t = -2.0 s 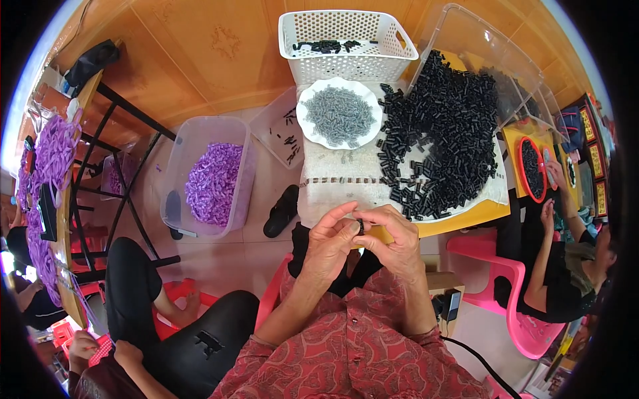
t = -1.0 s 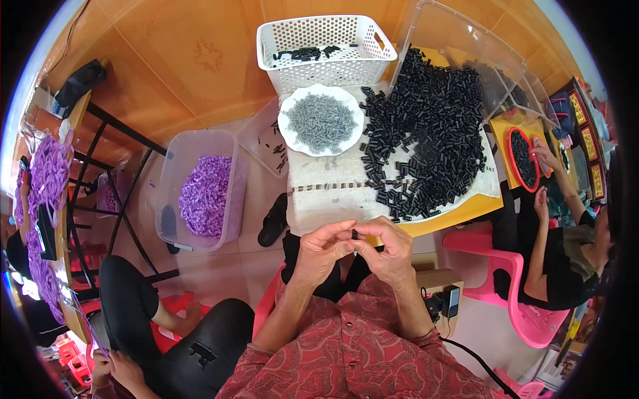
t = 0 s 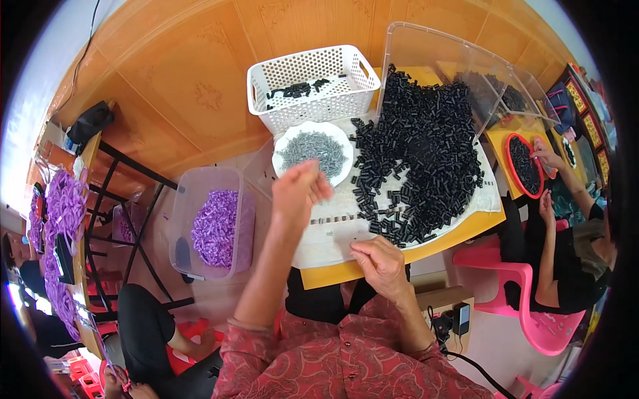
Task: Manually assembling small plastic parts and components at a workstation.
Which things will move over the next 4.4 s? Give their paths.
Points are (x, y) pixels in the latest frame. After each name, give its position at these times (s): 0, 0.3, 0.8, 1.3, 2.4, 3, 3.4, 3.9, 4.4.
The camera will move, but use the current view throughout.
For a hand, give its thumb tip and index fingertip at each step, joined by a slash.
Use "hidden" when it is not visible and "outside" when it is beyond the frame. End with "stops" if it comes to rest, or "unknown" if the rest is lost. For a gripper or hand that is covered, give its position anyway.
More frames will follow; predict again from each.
small black plastic barrel: hidden hidden hidden hidden (333, 213) (342, 232) (343, 248) (341, 253) (340, 253)
left hand: (314, 168)/(318, 163) (287, 88)/(292, 88) (320, 198)/(323, 190) (334, 238)/(339, 231) (329, 226)/(327, 216) (339, 236)/(343, 230) (339, 253)/(343, 242) (334, 257)/(342, 244) (333, 254)/(341, 243)
right hand: (358, 253)/(360, 246) (356, 254)/(356, 251) (388, 205)/(389, 202) (379, 208)/(379, 201) (374, 231)/(374, 229) (363, 239)/(363, 233) (353, 252)/(351, 244) (352, 255)/(353, 248) (348, 257)/(348, 253)

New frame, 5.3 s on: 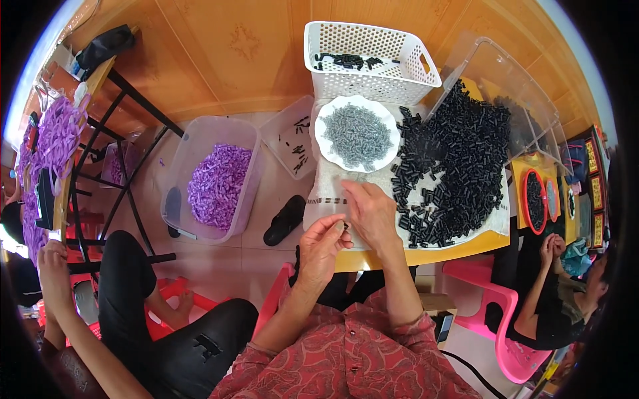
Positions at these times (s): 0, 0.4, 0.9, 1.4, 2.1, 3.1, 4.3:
small black plastic barrel: (345, 225) (341, 222) (349, 228) (354, 232) (359, 236) hidden (355, 230)
tiny silver metal spring: hidden hidden (370, 220) (360, 236) hidden hidden hidden
left hand: (338, 226)/(343, 215) (334, 226)/(339, 212) (343, 232)/(347, 216) (344, 234)/(351, 220) (351, 237)/(355, 226) unknown
right hand: (353, 195)/(348, 186) (343, 183)/(343, 176) (373, 220)/(376, 220) (365, 242)/(369, 239) (363, 246)/(366, 244) (420, 189)/(420, 180) (374, 245)/(375, 237)

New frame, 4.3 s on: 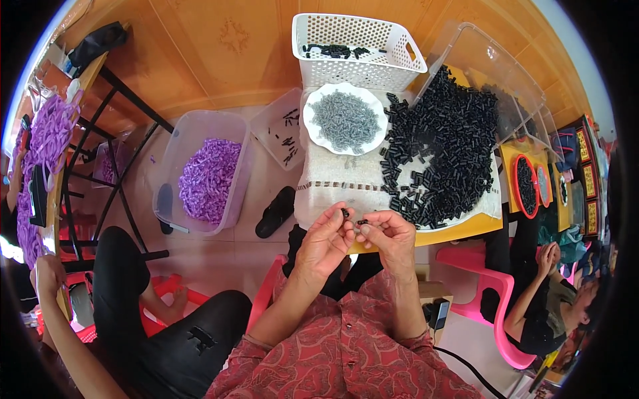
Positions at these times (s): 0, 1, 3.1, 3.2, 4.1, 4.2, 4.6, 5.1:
small black plastic barrel: (345, 212) (353, 218) (352, 220) (352, 220) (360, 229) stops
small black plastic plunger: (362, 221) (360, 222) (357, 226) (357, 226) (360, 235) stops
left hand: (334, 213)/(341, 204) (345, 219)/(348, 208) (344, 222)/(349, 210) (344, 221)/(348, 210) (351, 227)/(358, 217) (353, 227)/(359, 214) (353, 228)/(358, 209) (361, 246)/(362, 213)
right hand: (366, 227)/(366, 218) (362, 226)/(365, 221) (361, 233)/(367, 223) (360, 233)/(366, 225) (364, 238)/(374, 217) stops

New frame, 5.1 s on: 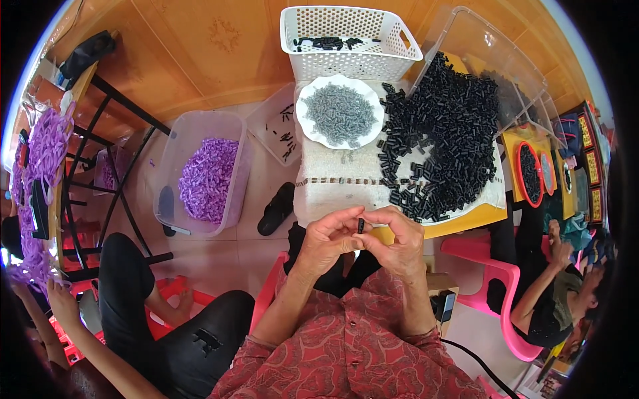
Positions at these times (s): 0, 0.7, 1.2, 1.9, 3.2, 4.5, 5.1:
small black plastic barrel: (360, 225) (350, 216) hidden hidden hidden hidden hidden
left hand: (360, 242)/(361, 208) (347, 222)/(348, 201) (348, 83)/(352, 81) (338, 169)/(342, 164) (336, 207)/(339, 200) (350, 215)/(353, 204) (346, 214)/(351, 201)

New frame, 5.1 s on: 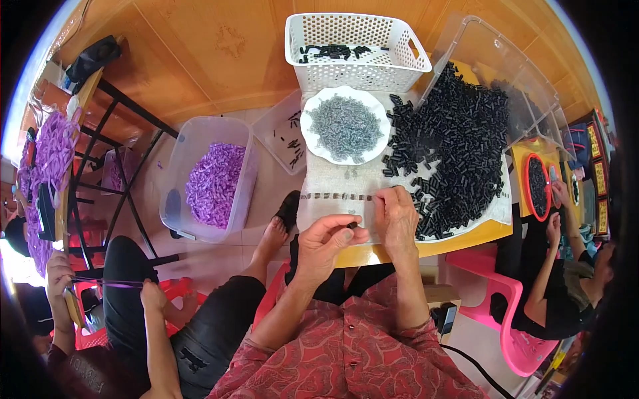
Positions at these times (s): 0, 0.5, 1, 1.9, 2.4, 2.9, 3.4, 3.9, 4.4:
tiny silver metal spring: hidden (376, 217) (354, 232) (362, 236) (367, 237) (360, 238) (357, 237) hidden hidden
left hand: (348, 231)/(354, 218) (333, 223)/(343, 214) (334, 225)/(342, 216) (355, 242)/(357, 226) (346, 232)/(353, 221) (339, 229)/(346, 216) (341, 231)/(346, 217) (348, 234)/(353, 221) (345, 236)/(348, 222)
right hand: (381, 200)/(382, 197) (379, 221)/(382, 218) (364, 235)/(364, 231) (367, 235)/(366, 230) (377, 240)/(378, 234) (365, 242)/(368, 238) (363, 242)/(365, 238) (363, 241)/(368, 239) (364, 243)/(372, 240)

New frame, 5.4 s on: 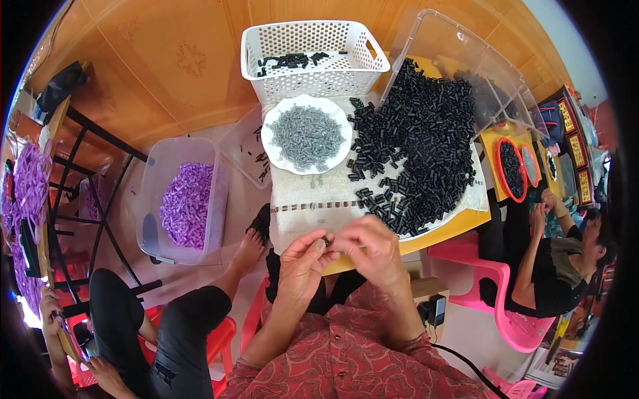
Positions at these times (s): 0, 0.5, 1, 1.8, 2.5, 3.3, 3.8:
small black plastic plunger: hidden hidden hidden (361, 208) (338, 245) (333, 249) (332, 251)
right hand: (345, 241)/(344, 232) (388, 186)/(387, 182) (403, 191)/(402, 188) (365, 214)/(368, 209) (342, 251)/(346, 244) (337, 256)/(342, 250) (336, 256)/(340, 251)

